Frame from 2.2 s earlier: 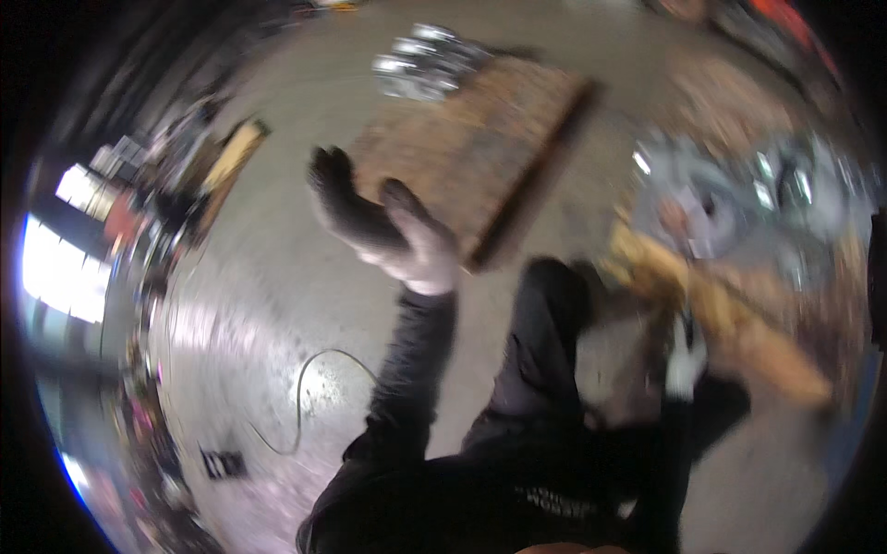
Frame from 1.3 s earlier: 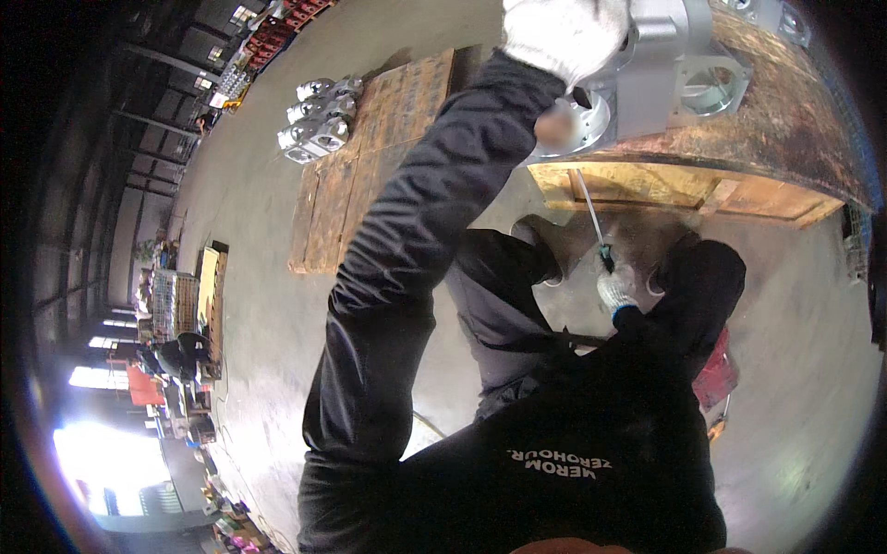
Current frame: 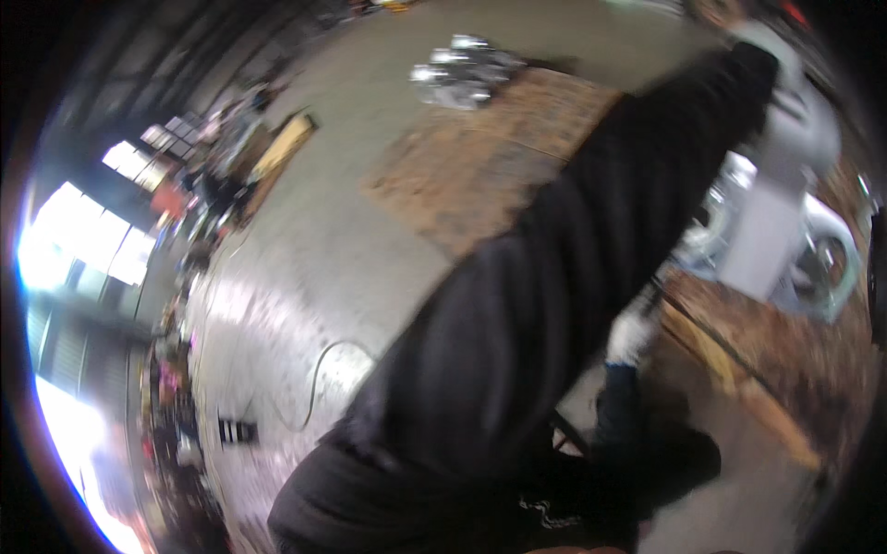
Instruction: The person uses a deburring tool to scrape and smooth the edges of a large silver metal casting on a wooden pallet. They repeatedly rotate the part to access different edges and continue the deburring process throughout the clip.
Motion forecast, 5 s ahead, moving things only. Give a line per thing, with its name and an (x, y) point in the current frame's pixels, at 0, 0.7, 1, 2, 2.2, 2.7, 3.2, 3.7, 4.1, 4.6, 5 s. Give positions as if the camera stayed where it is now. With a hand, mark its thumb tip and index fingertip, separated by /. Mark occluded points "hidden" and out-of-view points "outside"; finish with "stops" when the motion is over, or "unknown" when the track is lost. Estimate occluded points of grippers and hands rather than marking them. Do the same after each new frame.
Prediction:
large silver metal casting: (769, 222) (731, 209) (736, 211) (741, 215) (730, 205) (745, 212) (740, 217) (736, 217) (729, 213) (719, 225) (720, 221)
green-handled deburring file: (700, 325) (640, 262) (645, 259) (649, 263) (645, 247) (658, 252) (637, 339) (868, 344) (844, 348) (826, 387) (829, 396)
left hand: (775, 72)/(770, 67) (753, 30)/(752, 43) (759, 38)/(750, 36) (768, 53)/(757, 46) (755, 35)/(743, 33) (758, 41)/(751, 40) (748, 41)/(745, 35) (790, 51)/(770, 43) (797, 76)/(784, 71) (765, 102)/(758, 93) (741, 82)/(751, 85)
right hand: (647, 289)/(635, 292) (632, 269)/(620, 277) (633, 270)/(625, 275) (645, 273)/(631, 295) (640, 262)/(627, 287) (635, 274)/(623, 278) (626, 378)/(628, 380) (852, 322)/(850, 321) (841, 336)/(825, 329) (808, 377)/(800, 371) (801, 389)/(803, 381)

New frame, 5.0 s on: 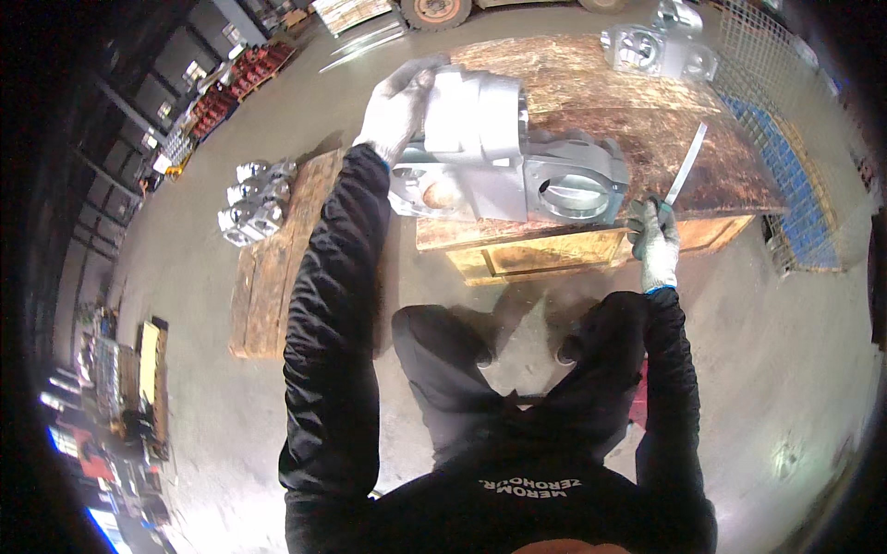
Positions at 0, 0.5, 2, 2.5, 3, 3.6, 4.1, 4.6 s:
large silver metal casting: (492, 166) (512, 157) (524, 161) stops
green-handled deburring file: (678, 183) (657, 157) (683, 206) (682, 206) hidden hidden hidden hidden
left hand: (431, 70)/(443, 64) (441, 72)/(442, 64) (251, 161)/(239, 152) (399, 263)/(394, 257) (283, 250)/(258, 260) (408, 274)/(408, 269) (410, 273)/(410, 270) (398, 270)/(395, 266)
right hand: (650, 203)/(648, 198) (636, 193)/(641, 175) (658, 200)/(661, 200) (651, 198)/(658, 200) (661, 199)/(668, 186) (649, 196)/(653, 185) (648, 194)/(650, 184) (656, 199)/(656, 189)

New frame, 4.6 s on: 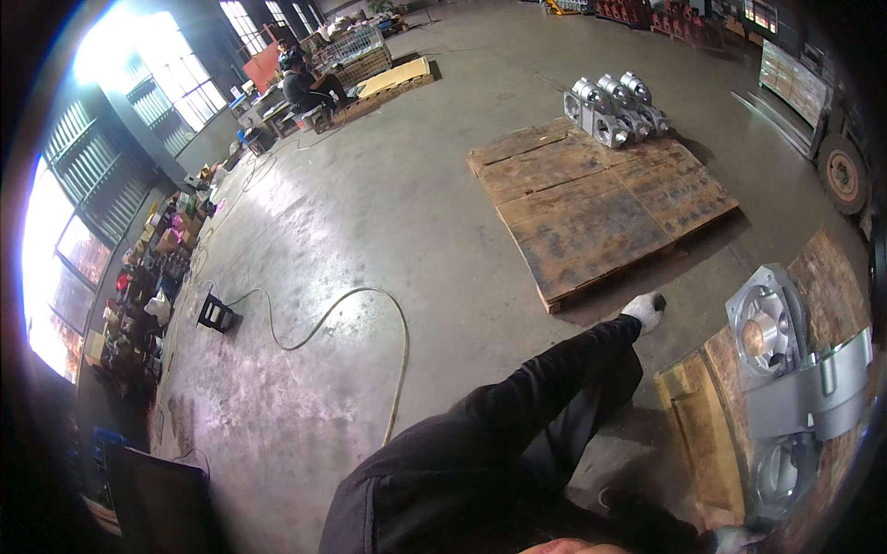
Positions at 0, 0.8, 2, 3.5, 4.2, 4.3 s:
large silver metal casting: (787, 399) (787, 399) (796, 378) (732, 322) (715, 330) (715, 329)
green-handled deburring file: hidden hidden (754, 524) (730, 486) (714, 491) (714, 490)
left hand: (660, 311)/(660, 304) (668, 289)/(667, 272) (873, 290)/(865, 271) (669, 229)/(684, 237) (635, 271)/(650, 275) (635, 273)/(649, 278)
right hand: (762, 527)/(769, 522) (757, 534)/(764, 527) (752, 499)/(752, 483) (684, 508)/(713, 505) (684, 510)/(695, 498) (690, 506)/(700, 495)

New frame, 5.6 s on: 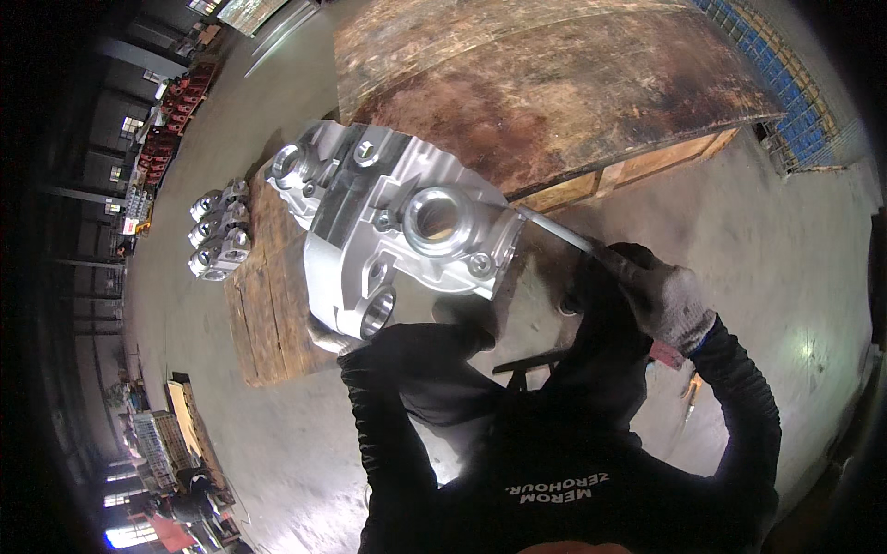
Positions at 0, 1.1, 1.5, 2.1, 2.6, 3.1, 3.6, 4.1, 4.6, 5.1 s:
large silver metal casting: (381, 215) (374, 218) (377, 218) (394, 199) (376, 207) (371, 205) (389, 189) (408, 189) (419, 184) (423, 171)
green-handled deburring file: (575, 240) (559, 239) (555, 234) (532, 199) (524, 232) (511, 240) (553, 222) (410, 40) (280, 133) (324, 72)
left hand: (304, 318)/(310, 297) (302, 318)/(308, 295) (305, 310)/(310, 290) (309, 310)/(317, 292) (304, 313)/(311, 290) (331, 260)/(342, 241) (312, 299)/(321, 276) (363, 304)/(370, 296) (387, 301)/(402, 293) (391, 283)/(406, 282)
right hand: (626, 286)/(601, 256) (601, 281)/(589, 254) (597, 270)/(589, 247) (556, 254)/(551, 231) (530, 274)/(528, 251) (504, 278)/(503, 259) (551, 246)/(548, 223) (479, 110)/(479, 34) (275, 113)/(281, 106) (305, 85)/(310, 87)

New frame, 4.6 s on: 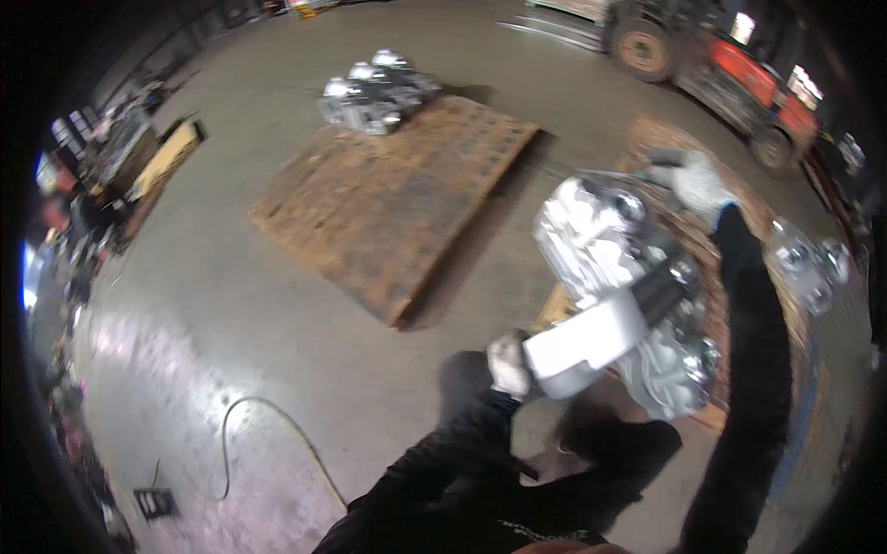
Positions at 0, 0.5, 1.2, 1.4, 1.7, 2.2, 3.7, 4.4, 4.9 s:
large silver metal casting: (624, 305) (654, 315) (641, 298) (637, 296) (634, 295) (641, 300) (629, 311) (619, 306) (643, 298)
green-handled deburring file: (635, 176) (676, 179) (627, 169) (628, 166) (615, 167) (612, 167) (587, 182) (579, 189) (578, 190)
left hand: (506, 335)/(522, 343) (536, 335)/(542, 344) (530, 342)/(539, 345) (529, 344)/(542, 346) (527, 346)/(541, 346) (528, 345)/(539, 347) (556, 302)/(567, 320) (604, 287)/(608, 299) (632, 274)/(631, 284)
right hand: (658, 171)/(655, 166) (659, 164)/(653, 165) (637, 155)/(636, 166) (645, 157)/(637, 163) (632, 164)/(637, 171) (627, 175)/(623, 171) (603, 208)/(597, 202) (604, 212)/(601, 199) (601, 199)/(594, 194)

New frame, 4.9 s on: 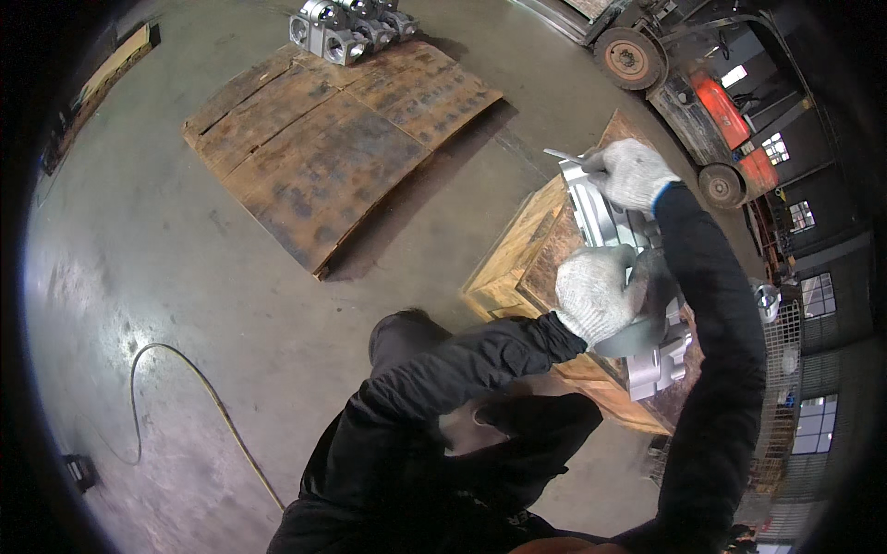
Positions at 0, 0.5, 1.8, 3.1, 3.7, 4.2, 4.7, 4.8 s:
large silver metal casting: (640, 284) (641, 288) (668, 269) (646, 256) (646, 252) (650, 255) (645, 271) (647, 278)
green-handled deburring file: (579, 161) (571, 165) (670, 362) (682, 368) (694, 346) (696, 353) stops
left hand: (636, 258)/(627, 268) (637, 251)/(635, 246) (708, 164)/(693, 146) (562, 107)/(547, 104) (562, 135)/(560, 146) (584, 139)/(584, 153) (564, 166)/(558, 172) (557, 178)/(552, 180)
right hand: (604, 177)/(593, 169) (594, 184)/(584, 176) (642, 356)/(655, 356) (655, 353)/(660, 355) (679, 339)/(673, 335) (677, 344)/(673, 347) (687, 349)/(677, 347) (689, 348)/(678, 345)

